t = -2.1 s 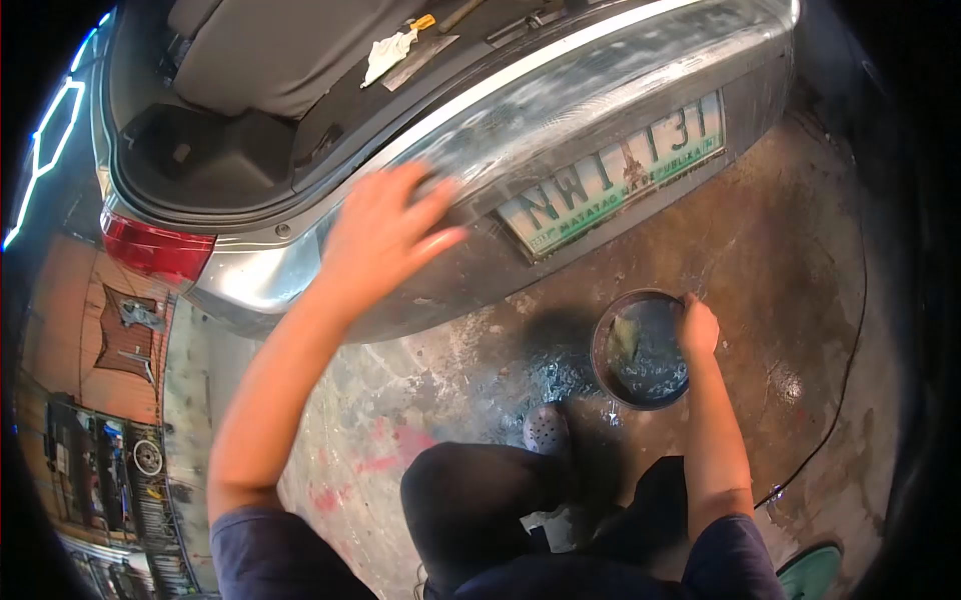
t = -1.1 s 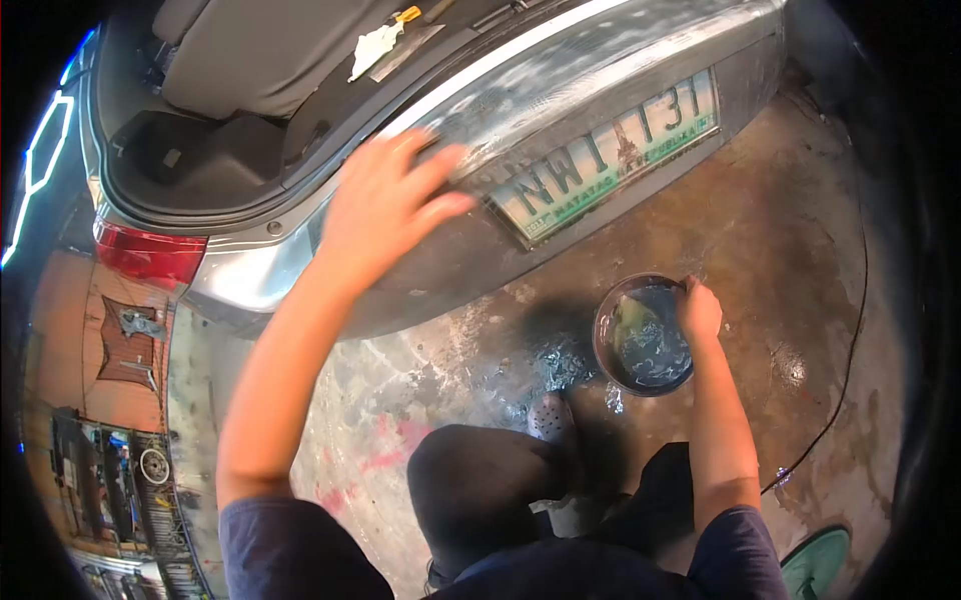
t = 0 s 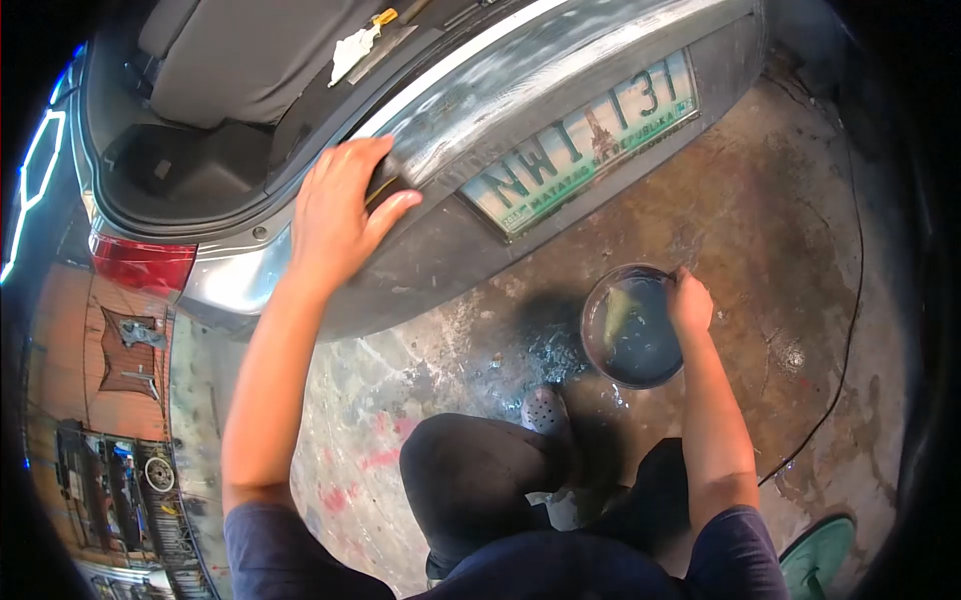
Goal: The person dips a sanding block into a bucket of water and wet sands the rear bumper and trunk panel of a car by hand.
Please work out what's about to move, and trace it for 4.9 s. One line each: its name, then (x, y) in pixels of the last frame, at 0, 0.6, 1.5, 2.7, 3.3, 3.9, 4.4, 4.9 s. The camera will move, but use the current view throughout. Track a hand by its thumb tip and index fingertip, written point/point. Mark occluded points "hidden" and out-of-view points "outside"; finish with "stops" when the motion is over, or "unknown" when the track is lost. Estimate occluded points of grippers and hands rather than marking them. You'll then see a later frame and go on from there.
black sanding block: (383, 180) (488, 91) (471, 102) (423, 183) (483, 131) (509, 111) (584, 70) (575, 42)
left hand: (418, 196)/(389, 139) (502, 124)/(469, 66) (513, 113)/(457, 74) (443, 205)/(414, 153) (508, 153)/(482, 93) (535, 126)/(512, 68) (605, 92)/(588, 35) (611, 64)/(582, 9)

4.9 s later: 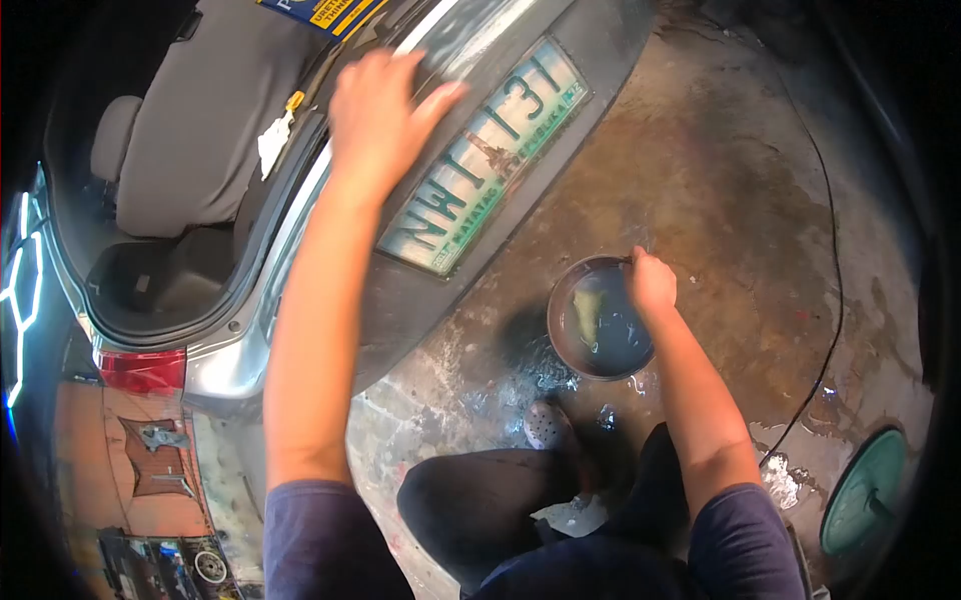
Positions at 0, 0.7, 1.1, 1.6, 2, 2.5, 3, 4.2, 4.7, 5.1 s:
black sanding block: (419, 85) (360, 153) (380, 149) (395, 163) (488, 20) (555, 320) (619, 327) (578, 295) (598, 271) (485, 98)
left hand: (456, 92)/(416, 52) (392, 168)/(367, 121) (415, 170)/(388, 114) (423, 189)/(403, 126) (504, 40)/(481, 4) (559, 341)/(567, 290) (638, 321)/(625, 315) (518, 236)/(511, 227) (485, 58)/(468, 21) (462, 34)/(474, 7)
right hand: (630, 269)/(637, 264) (628, 268)/(638, 265) (626, 268)/(637, 265) (626, 269)/(636, 264) (626, 266)/(637, 262) (628, 268)/(635, 257) (622, 253)/(632, 234) (580, 303)/(593, 294) (595, 257)/(605, 255) (481, 122)/(493, 80)

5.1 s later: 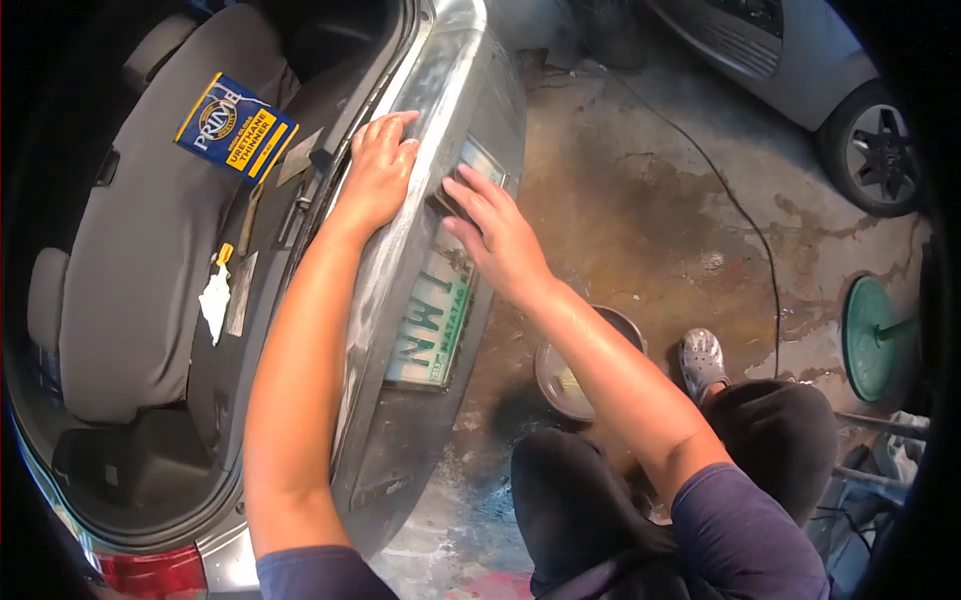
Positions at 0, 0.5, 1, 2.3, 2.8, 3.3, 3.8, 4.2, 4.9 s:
black sanding block: (449, 199) (447, 173) (463, 137) (445, 208) (439, 214) (444, 210) (467, 155) (439, 207) (444, 207)
left hand: (411, 144)/(414, 116) (415, 144)/(423, 117) (414, 144)/(422, 118) (617, 315)/(623, 300) (625, 329)/(628, 319) (406, 138)/(410, 139) (392, 165)/(398, 150) stops
right hand: (451, 223)/(452, 181) (447, 198)/(445, 161) (455, 162)/(462, 129) (422, 242)/(433, 208) (418, 244)/(432, 214) (424, 245)/(431, 211) (449, 173)/(457, 143) (429, 245)/(431, 213) (439, 243)/(438, 214)

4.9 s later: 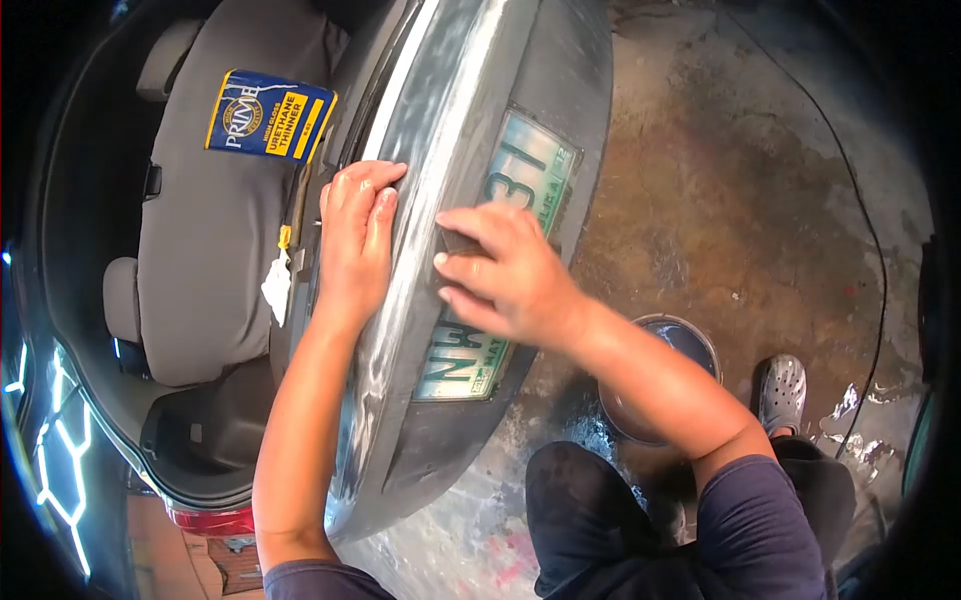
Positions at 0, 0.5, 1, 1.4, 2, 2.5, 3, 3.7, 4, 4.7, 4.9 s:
black sanding block: (459, 246) (512, 119) (472, 213) (445, 298) (456, 276) (451, 290) (453, 290) (441, 305) (459, 279) (530, 224) (575, 230)
left hand: (390, 194)/(400, 170) (388, 193)/(399, 170) (389, 192)/(400, 170) (389, 193)/(400, 171) (390, 193)/(399, 172) (389, 194)/(398, 175) (390, 193)/(400, 172) (389, 190)/(399, 171) (387, 191)/(397, 172) (438, 187)/(396, 150) (483, 141)/(426, 67)
right hand: (455, 291)/(448, 261) (495, 129)/(497, 102) (452, 258)/(454, 229) (435, 331)/(432, 305) (428, 327)/(426, 303) (432, 341)/(428, 317) (436, 328)/(432, 305) (433, 338)/(426, 318) (435, 328)/(435, 304) (496, 233)/(529, 204) (547, 219)/(590, 195)

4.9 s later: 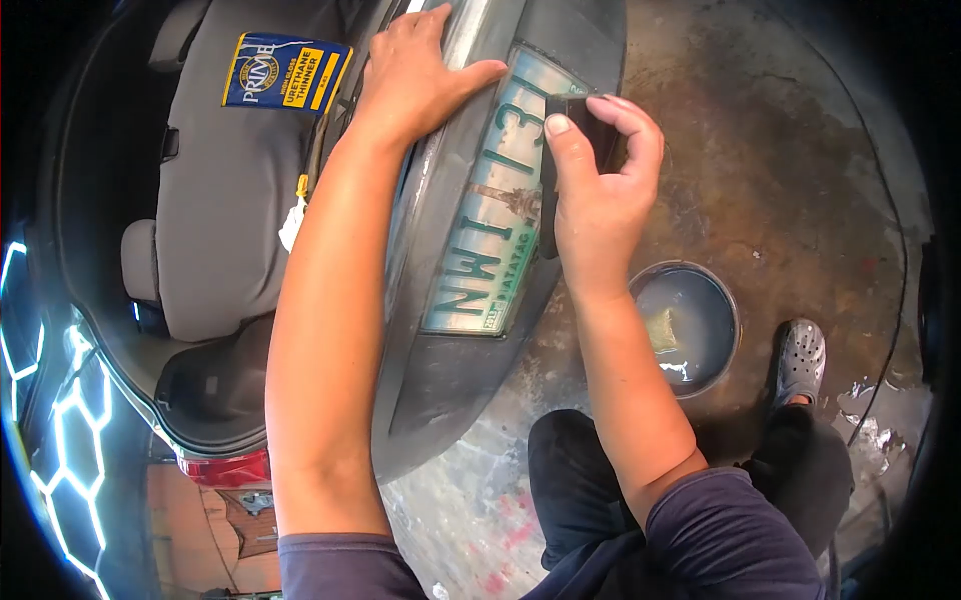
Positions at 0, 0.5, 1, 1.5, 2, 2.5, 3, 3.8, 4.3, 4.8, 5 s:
black sanding block: (578, 138) (597, 146) (665, 130) (653, 134) (437, 301) (413, 347) (413, 341) (420, 310) (417, 323) (423, 327) (428, 308)
left hand: (490, 68)/(433, 6) (400, 357)/(336, 279) (700, 360)/(703, 351) (563, 304)/(558, 325) (397, 341)/(375, 263) (348, 351)/(356, 269) (347, 347)/(357, 270) (352, 351)/(359, 272) (359, 350)/(361, 273) stops
right hand: (550, 127)/(592, 106) (588, 113)/(622, 98) (670, 76)/(700, 69) (666, 82)/(686, 66) (431, 331)/(431, 301) (412, 365)/(395, 351) (409, 356)/(399, 341) (414, 341)/(402, 322) (417, 347)/(401, 334) (415, 350)/(402, 337) (416, 334)/(406, 318)

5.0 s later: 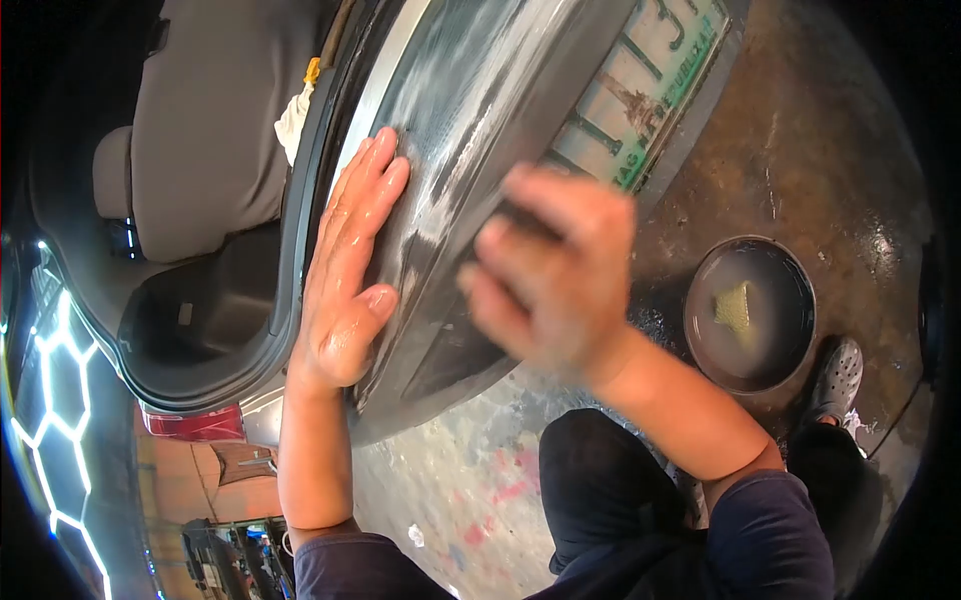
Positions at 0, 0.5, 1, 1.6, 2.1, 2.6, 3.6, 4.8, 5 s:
black sanding block: (514, 232) (522, 209) (447, 323) (413, 368) (426, 352) (408, 378) (415, 357) (530, 200) (515, 233)
right hand: (479, 273)/(480, 245) (482, 261)/(491, 223) (442, 340)/(412, 316) (413, 389)/(406, 393) (419, 374)/(414, 368) (413, 399)/(403, 400) (410, 391)/(396, 376) (496, 225)/(532, 184) (479, 258)/(500, 217)

